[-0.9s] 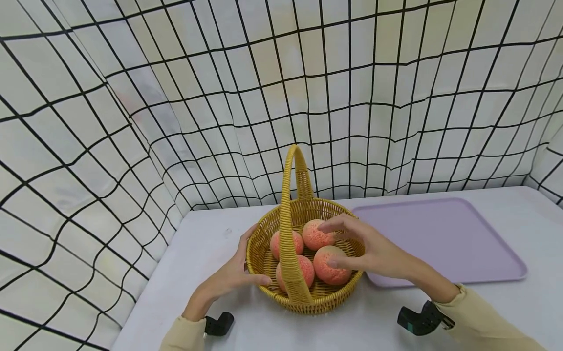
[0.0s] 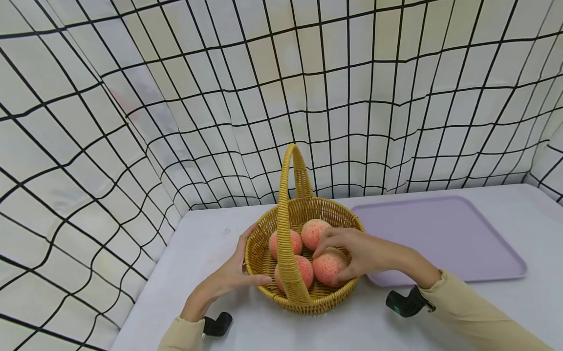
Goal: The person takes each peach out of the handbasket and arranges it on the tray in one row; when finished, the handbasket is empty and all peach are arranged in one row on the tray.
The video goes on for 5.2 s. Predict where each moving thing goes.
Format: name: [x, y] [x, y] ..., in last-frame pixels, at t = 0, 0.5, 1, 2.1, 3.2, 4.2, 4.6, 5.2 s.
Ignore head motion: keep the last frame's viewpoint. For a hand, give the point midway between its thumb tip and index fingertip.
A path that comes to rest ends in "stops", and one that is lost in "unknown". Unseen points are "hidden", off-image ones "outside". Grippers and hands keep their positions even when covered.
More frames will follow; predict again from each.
pink speckled peach: [331, 267] [327, 268] [325, 263] [395, 225] [380, 240] [380, 241] [381, 239] [386, 231]
right hand: [311, 271] [307, 276] [304, 266] [373, 224] [358, 240] [359, 244] [360, 240] [367, 222]

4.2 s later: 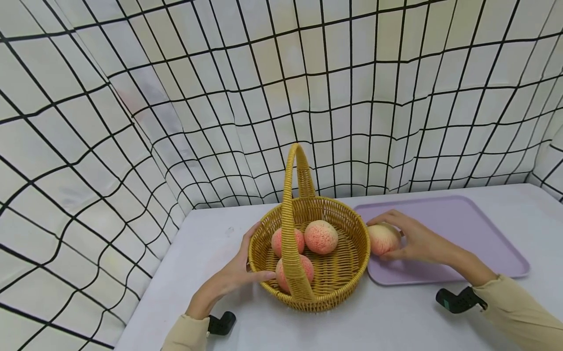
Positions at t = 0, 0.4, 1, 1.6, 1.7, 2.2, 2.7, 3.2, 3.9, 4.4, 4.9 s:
pink speckled peach: [383, 240] [383, 238] [388, 230] [381, 237] stops
pink speckled peach: [320, 237] [320, 237] [320, 237] [320, 237] [320, 237] [320, 237] [320, 237] [320, 237] [319, 242] [326, 230] [377, 198]
right hand: [361, 242] [363, 238] [369, 221] [359, 234] [360, 232] [362, 229] [344, 218] [305, 231] [301, 243] [308, 231] [360, 195]

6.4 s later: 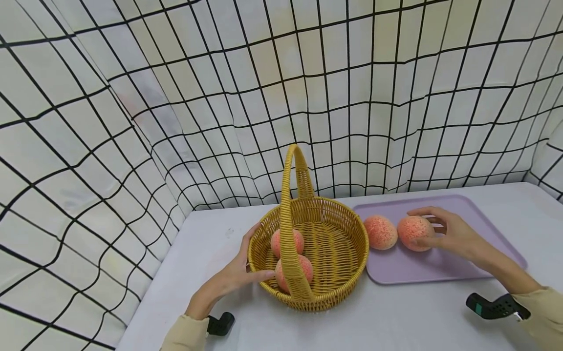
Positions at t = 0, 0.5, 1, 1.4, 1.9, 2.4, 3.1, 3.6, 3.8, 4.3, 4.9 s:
pink speckled peach: [294, 274] [294, 274] [294, 274] [294, 274] [294, 274] [294, 274] [294, 274] [293, 277] [293, 276] [305, 258] [414, 211]
right hand: [399, 226] [397, 232] [398, 227] [398, 224] [398, 227] [371, 216] [268, 265] [274, 276] [274, 278] [285, 258] [399, 209]

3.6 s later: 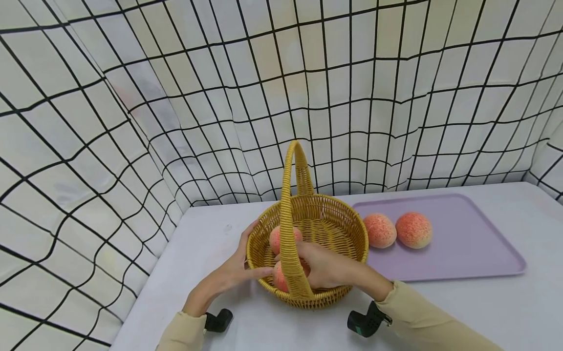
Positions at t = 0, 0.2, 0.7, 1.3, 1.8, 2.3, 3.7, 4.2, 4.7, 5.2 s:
pink speckled peach: [291, 274] [291, 273] [304, 255] [415, 209] [461, 216] [450, 228] stops
right hand: [272, 273] [272, 275] [284, 255] [399, 207] [440, 213] [430, 221] [424, 206] [322, 191] [271, 222] [269, 238]

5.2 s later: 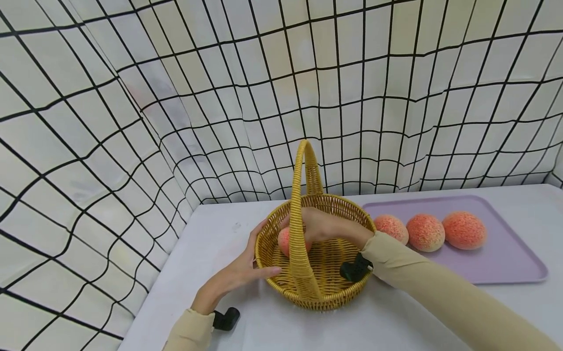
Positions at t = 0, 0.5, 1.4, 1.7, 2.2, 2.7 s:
pink speckled peach: [294, 241] [294, 242] [408, 217] [489, 203] [506, 224] [503, 226]
right hand: [278, 238] [277, 245] [390, 213] [468, 198] [483, 215] [484, 220]

